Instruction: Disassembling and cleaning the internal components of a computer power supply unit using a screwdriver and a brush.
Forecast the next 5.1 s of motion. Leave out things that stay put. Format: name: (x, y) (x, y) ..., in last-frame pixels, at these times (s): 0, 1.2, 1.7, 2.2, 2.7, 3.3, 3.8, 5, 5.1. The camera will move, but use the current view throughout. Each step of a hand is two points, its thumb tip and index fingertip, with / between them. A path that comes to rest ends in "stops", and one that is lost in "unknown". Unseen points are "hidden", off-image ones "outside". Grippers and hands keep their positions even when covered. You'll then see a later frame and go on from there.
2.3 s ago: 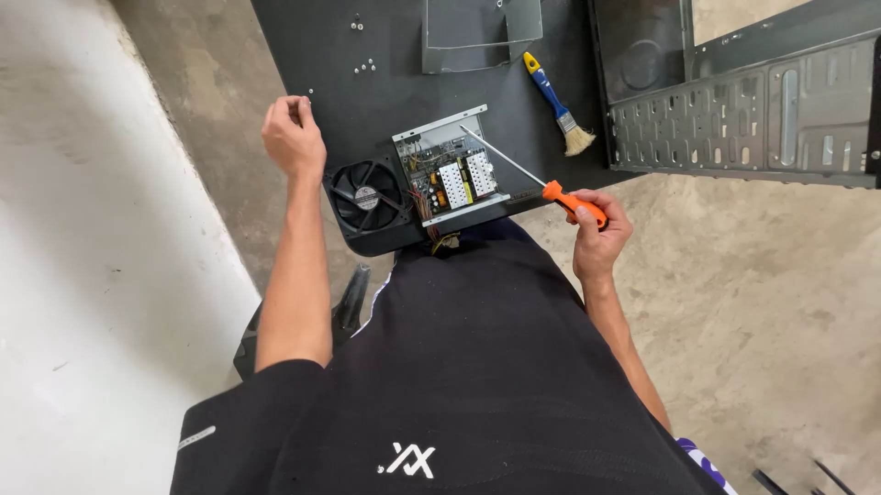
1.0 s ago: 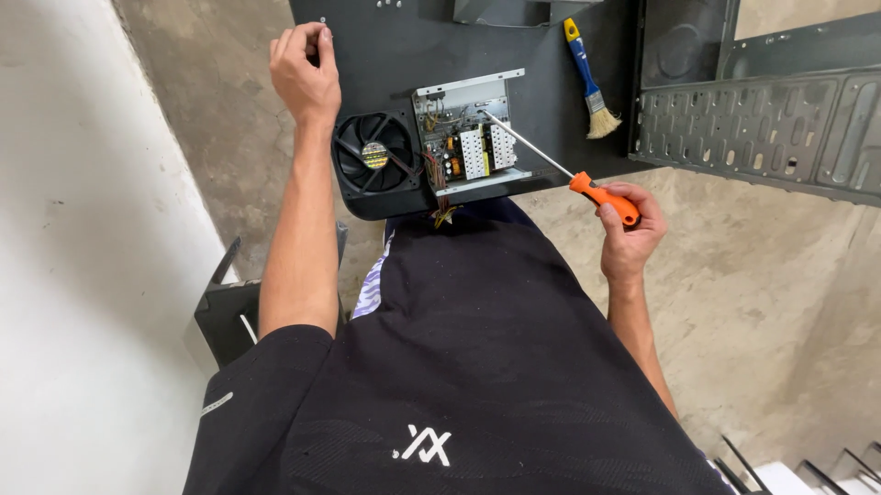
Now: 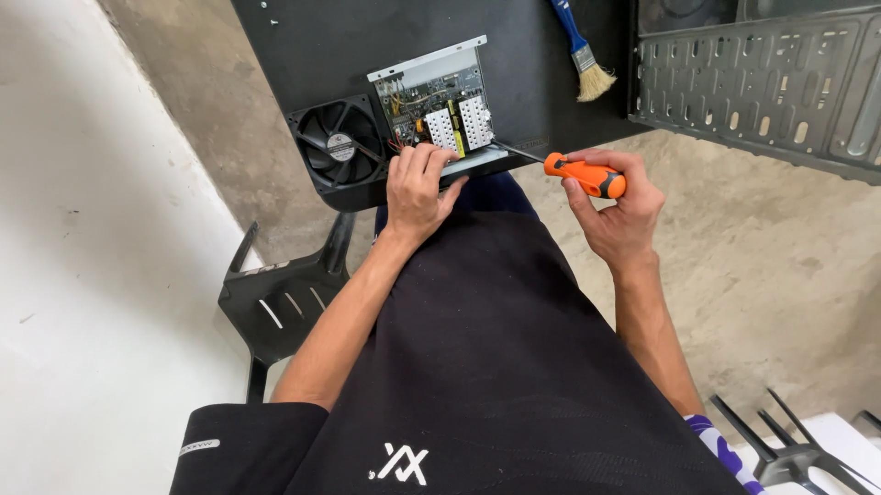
orange-handled screwdriver: (557, 165) (515, 187) (510, 186) (513, 164) (516, 167) (525, 155) (522, 150) stops
left hand: (467, 174)/(454, 156) (497, 160)/(508, 160) (502, 157)/(500, 164) (504, 150)/(509, 153) (514, 156)/(519, 156) (488, 151)/(474, 155) (512, 145)/(517, 155) (517, 151)/(520, 155) (517, 153)/(508, 151)
right hand: (565, 173)/(589, 159) (487, 198)/(490, 174) (491, 233)/(519, 183) (490, 196)/(519, 153) (517, 186)/(535, 169) (540, 189)/(498, 167) (512, 204)/(495, 108) (565, 145)/(519, 137) (499, 190)/(515, 117)

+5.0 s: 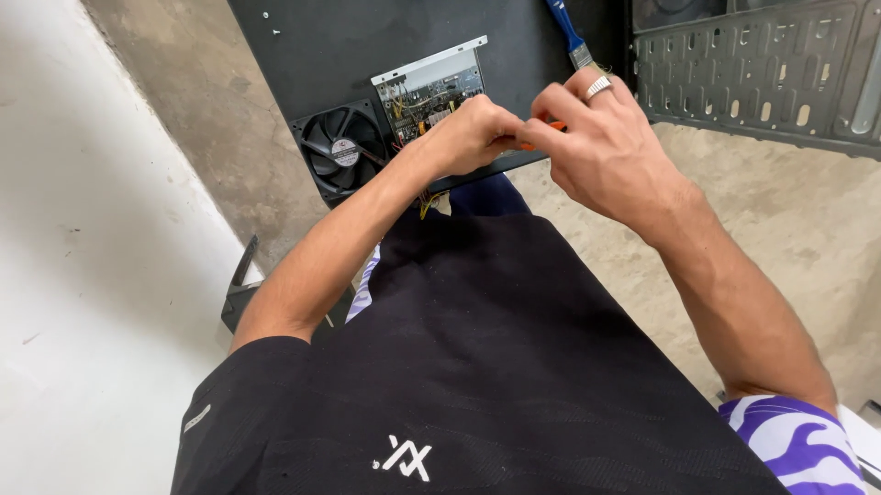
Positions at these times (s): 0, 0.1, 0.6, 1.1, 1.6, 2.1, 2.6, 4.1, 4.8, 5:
orange-handled screwdriver: (540, 133) (533, 136) (542, 134) (539, 129) (540, 118) (527, 80) (330, 105) (297, 202) (381, 188) (379, 191)
small silver screw: hidden hidden hidden hidden hidden hidden (477, 134) (158, 139) hidden hidden
left hand: (528, 145)/(531, 148) (527, 147)/(519, 145) (511, 137)/(509, 140) (537, 150)/(507, 133) (527, 132)/(531, 134) (533, 101)/(535, 104) (395, 109)/(390, 98) (308, 223)/(317, 209) (394, 190)/(402, 195) (395, 191)/(405, 188)
right hand: (581, 133)/(535, 127) (515, 182)/(530, 107) (513, 147)/(544, 77) (529, 126)/(560, 119) (597, 136)/(575, 73) (512, 137)/(517, 132) (480, 133)/(477, 135) (268, 218)/(218, 159) (362, 207)/(364, 180) (363, 205)/(362, 182)

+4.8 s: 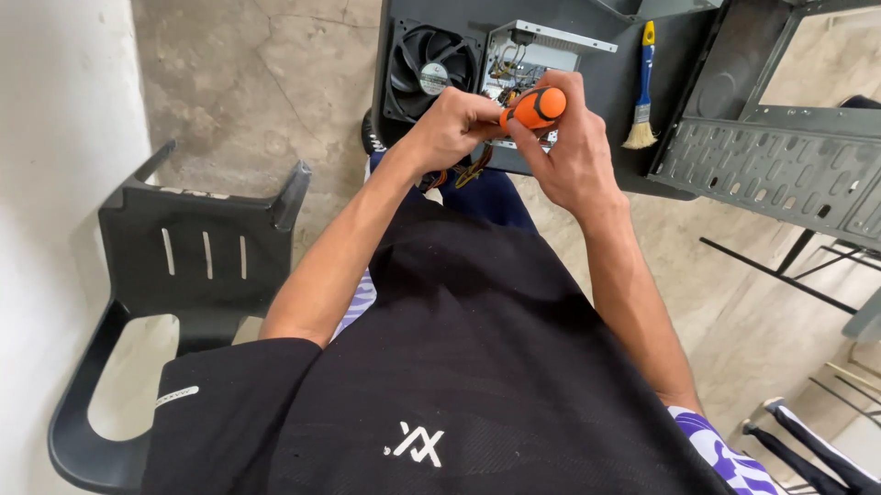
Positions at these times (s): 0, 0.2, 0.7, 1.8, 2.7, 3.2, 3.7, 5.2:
orange-handled screwdriver: (520, 115) (516, 118) (517, 123) (522, 163) (518, 146) (537, 128) (518, 150) (526, 132)
left hand: (509, 129)/(516, 137) (508, 131)/(524, 132) (510, 132)/(527, 131) (508, 156)/(506, 161) (509, 149)/(501, 140) (512, 141)/(498, 153) (498, 138)/(522, 142) (487, 129)/(485, 145)
right hand: (510, 121)/(536, 93) (513, 119)/(539, 93) (514, 127)/(537, 102) (522, 201)/(507, 150) (539, 158)/(530, 168) (531, 159)/(511, 147) (514, 203)/(487, 122) (484, 204)/(481, 143)

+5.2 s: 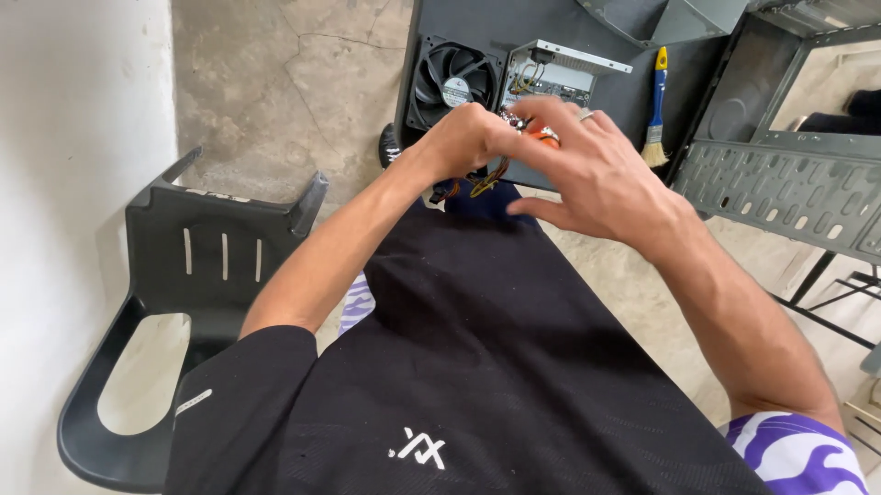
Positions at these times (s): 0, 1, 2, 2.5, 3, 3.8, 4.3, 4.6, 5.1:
orange-handled screwdriver: (541, 140) (529, 144) (534, 128) (539, 131) (525, 146) (528, 138) (525, 124) (524, 123) (530, 129)
left hand: (503, 139)/(500, 154) (521, 154)/(508, 145) (517, 148)/(521, 153) (500, 142)/(508, 167) (517, 147)/(522, 149) (512, 142)/(509, 134) (523, 144)/(508, 143) (520, 143)/(510, 127) (514, 140)/(527, 146)
right hand: (500, 203)/(499, 145) (527, 161)/(548, 135) (558, 145)/(548, 153) (569, 159)/(524, 163) (535, 164)/(521, 131) (526, 144)/(532, 124) (594, 115)/(604, 110) (556, 118)/(586, 111) (574, 133)/(581, 92)

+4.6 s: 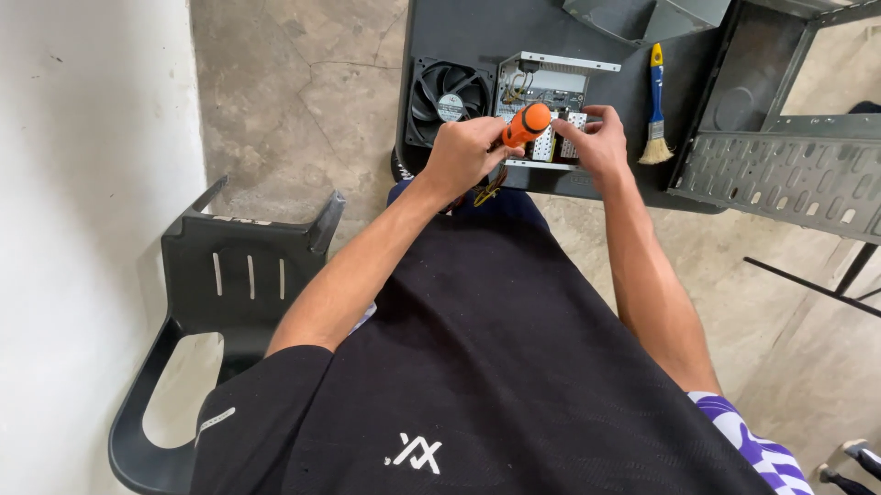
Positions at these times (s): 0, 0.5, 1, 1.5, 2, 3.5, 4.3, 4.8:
orange-handled screwdriver: (519, 131) (525, 135) (537, 146) (537, 147) (535, 149) (536, 150) (536, 150) (535, 143)
left hand: (517, 149)/(505, 135) (510, 147)/(523, 153) (484, 107)/(518, 75) (490, 104)/(514, 89) (487, 105)/(515, 94) (494, 93)/(507, 88) stops
right hand: (555, 122)/(586, 112) (555, 138)/(562, 98) (535, 150)/(551, 132) (543, 155)/(550, 137) (554, 156)/(537, 165) (528, 167)/(555, 153) (537, 154)/(554, 143) (549, 145)/(568, 128)

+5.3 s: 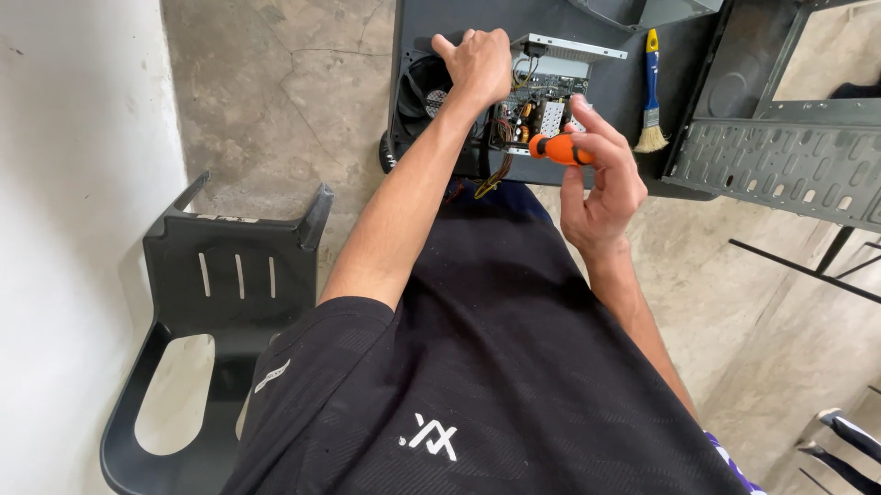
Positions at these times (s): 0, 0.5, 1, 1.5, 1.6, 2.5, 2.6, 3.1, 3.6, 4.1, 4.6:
orange-handled screwdriver: (542, 146) (544, 138) (552, 136) (550, 127) (551, 126) (619, 114) (639, 113) (720, 125) (704, 137) (649, 196) (630, 173)
small silver screw: hidden hidden hidden hidden hidden (519, 115) (533, 111) (573, 104) (555, 90) hidden hidden
left hand: (485, 79)/(500, 73) (489, 77)/(503, 77) (489, 74)/(501, 76) (494, 73)/(505, 74) (492, 74)/(504, 74) (493, 60)/(507, 79) (495, 66)/(509, 85) (559, 102)/(560, 100) (555, 93)/(559, 84) outside outside
right hand: (584, 157)/(574, 139) (571, 147)/(581, 127) (568, 139)/(586, 124) (572, 128)/(586, 133) (572, 127)/(584, 133) (675, 109)/(706, 110) (702, 111)/(733, 109) (810, 133)/(835, 134) (777, 155)/(793, 160) (687, 222)/(678, 229) (654, 202)/(636, 208)

